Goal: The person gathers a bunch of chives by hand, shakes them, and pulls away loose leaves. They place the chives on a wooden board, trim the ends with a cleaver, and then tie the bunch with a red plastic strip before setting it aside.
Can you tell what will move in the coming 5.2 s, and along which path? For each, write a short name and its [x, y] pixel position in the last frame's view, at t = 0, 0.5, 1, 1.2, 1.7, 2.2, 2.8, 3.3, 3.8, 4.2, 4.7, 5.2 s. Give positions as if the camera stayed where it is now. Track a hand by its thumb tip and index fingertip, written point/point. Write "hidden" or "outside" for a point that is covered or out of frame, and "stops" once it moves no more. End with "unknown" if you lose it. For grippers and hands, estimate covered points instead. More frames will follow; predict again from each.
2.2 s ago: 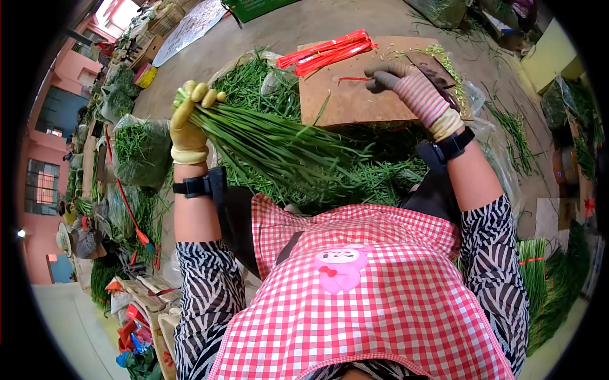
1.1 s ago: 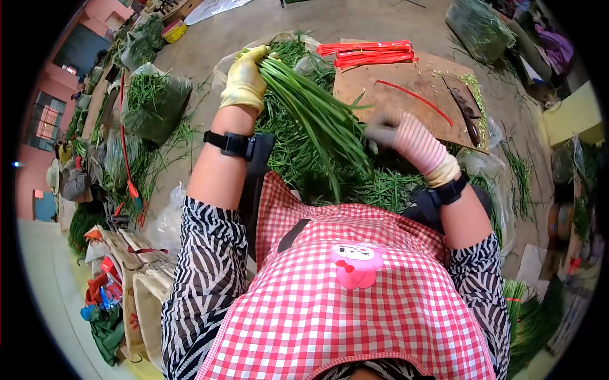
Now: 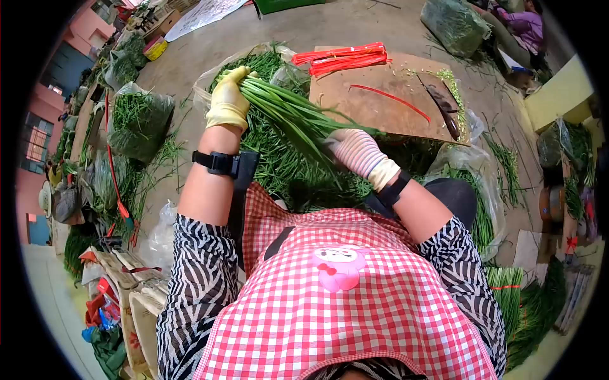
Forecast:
bunch of green chives: [295, 114] [292, 116] [295, 112] [294, 114] [296, 113] [296, 107] [306, 121] [352, 103] [362, 106] [405, 139] [401, 134] [388, 122]
left hand: [240, 65]/[245, 67] [239, 68]/[240, 67] [239, 66]/[241, 65] [240, 65]/[242, 65] [242, 67]/[243, 66] [248, 64]/[249, 63] [290, 66]/[288, 65] [347, 87]/[341, 63] [279, 67]/[270, 53] [324, 114]/[331, 113] [343, 119]/[344, 112] [375, 107]/[375, 89]
right hand: [329, 142]/[330, 143] [324, 166]/[323, 165] [311, 155]/[310, 153] [317, 153]/[306, 156] [320, 144]/[316, 139] [319, 137]/[320, 133] [339, 132]/[343, 80] [342, 120]/[347, 94] [352, 119]/[362, 99] [426, 83]/[417, 76] [400, 86]/[401, 93] [386, 83]/[394, 92]

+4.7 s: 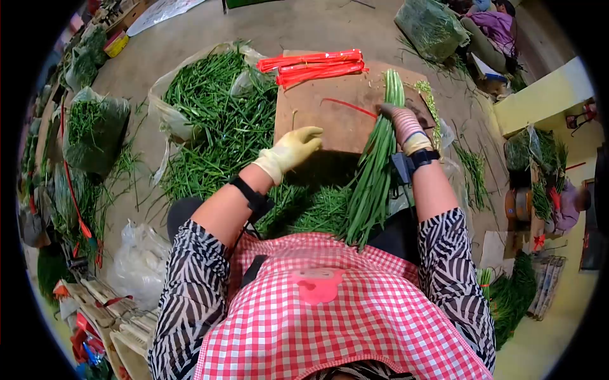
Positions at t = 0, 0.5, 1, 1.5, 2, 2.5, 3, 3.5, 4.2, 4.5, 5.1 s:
bunch of green chives: [379, 157] [364, 142] [357, 145] [362, 145] stops
bunch of green chives: hidden hidden hidden hidden hidden hidden hidden [414, 231] [433, 226] [440, 218] [435, 201]
left hand: [319, 141]/[319, 131] [350, 124]/[351, 104] [347, 123]/[349, 107] [319, 137]/[330, 124] [303, 163]/[320, 148] [302, 164]/[320, 147] [302, 167]/[320, 148] [305, 158]/[309, 144] [423, 213]/[450, 202] [436, 208]/[450, 195] [439, 198]/[443, 193]
right hand: [381, 104]/[380, 110] [364, 98]/[371, 107] [354, 102]/[384, 94] [478, 157]/[471, 159] [416, 248]/[414, 258] [385, 241]/[386, 242] [394, 245]/[394, 247] [401, 246]/[403, 246] [438, 208]/[435, 210] [455, 200]/[445, 200] [436, 204]/[438, 202]

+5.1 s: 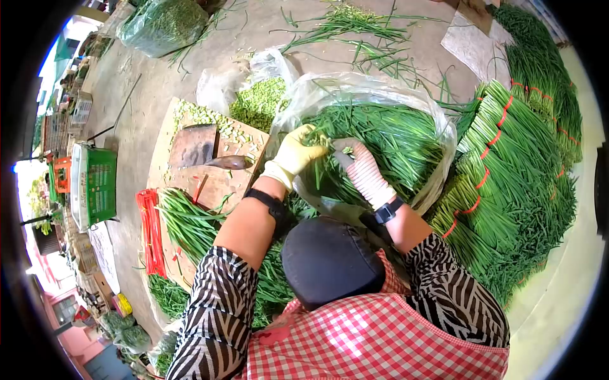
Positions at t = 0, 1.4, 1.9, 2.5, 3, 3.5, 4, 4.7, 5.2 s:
bunch of green chives: [328, 157] [139, 304] [141, 335] [155, 324] [161, 336] [181, 346] [179, 346] [253, 321] [279, 284]
left hand: [326, 150]/[325, 136] [60, 282]/[63, 280] unknown
right hand: [336, 155]/[336, 149] [164, 307]/[93, 243] [117, 302]/[107, 309] [108, 322]/[97, 294] [123, 340]/[121, 307] [156, 344]/[160, 336] [157, 350]/[162, 331] [229, 335]/[224, 321] [246, 288]/[259, 287]

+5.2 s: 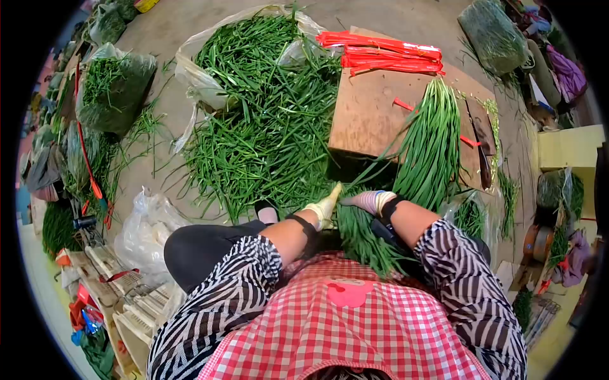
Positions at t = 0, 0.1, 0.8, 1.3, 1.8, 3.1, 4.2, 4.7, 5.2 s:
bunch of green chives: [360, 233] [357, 234] [278, 190] [357, 215] [358, 207] [307, 168] [299, 157] [315, 169] [302, 169]
left hand: [340, 183]/[347, 201] [341, 185]/[348, 205] [285, 180]/[297, 157] [371, 231]/[378, 193] [369, 263]/[381, 226] [314, 218]/[321, 189] [302, 210]/[308, 179] [311, 224]/[324, 192] [302, 221]/[310, 194]
right hand: [341, 201]/[343, 212] [338, 203]/[341, 210] [304, 239]/[287, 206] [350, 184]/[346, 149] [348, 180]/[360, 130] [430, 204]/[441, 141] [440, 219]/[443, 178] [417, 143]/[410, 132] [502, 185]/[495, 167]

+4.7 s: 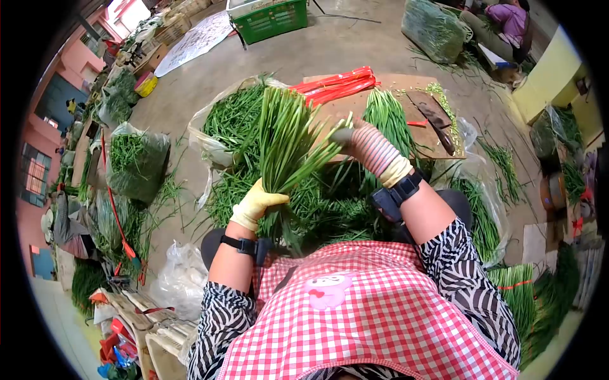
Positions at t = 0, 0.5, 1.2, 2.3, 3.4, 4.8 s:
bunch of green chives: [283, 163] [275, 164] [281, 166] [279, 169] [274, 167] [268, 165]
left hand: [288, 198]/[294, 179] [282, 196]/[286, 182] [288, 201]/[293, 185] [285, 206]/[294, 193] [279, 202]/[288, 189] [270, 198]/[287, 185]
right hand: [337, 127]/[333, 124] [394, 118]/[388, 111] [353, 130]/[358, 126] [361, 130]/[355, 135] [376, 176]/[365, 161] [342, 107]/[339, 117]

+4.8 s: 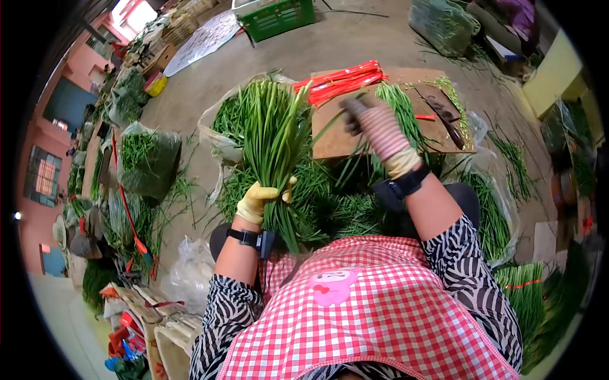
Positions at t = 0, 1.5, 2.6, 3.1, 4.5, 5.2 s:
bunch of green chives: [273, 160] [310, 167] [299, 167] [301, 167] [294, 164] [302, 163]
left hand: [276, 193]/[292, 179] [318, 205]/[328, 188] [297, 204]/[308, 202] [299, 204]/[312, 198] [295, 201]/[304, 193] [301, 198]/[312, 188]
right hand: [345, 100]/[342, 110] [332, 95]/[326, 87] [327, 135]/[320, 100] [337, 126]/[335, 110] [363, 154]/[355, 138] [347, 118]/[357, 119]

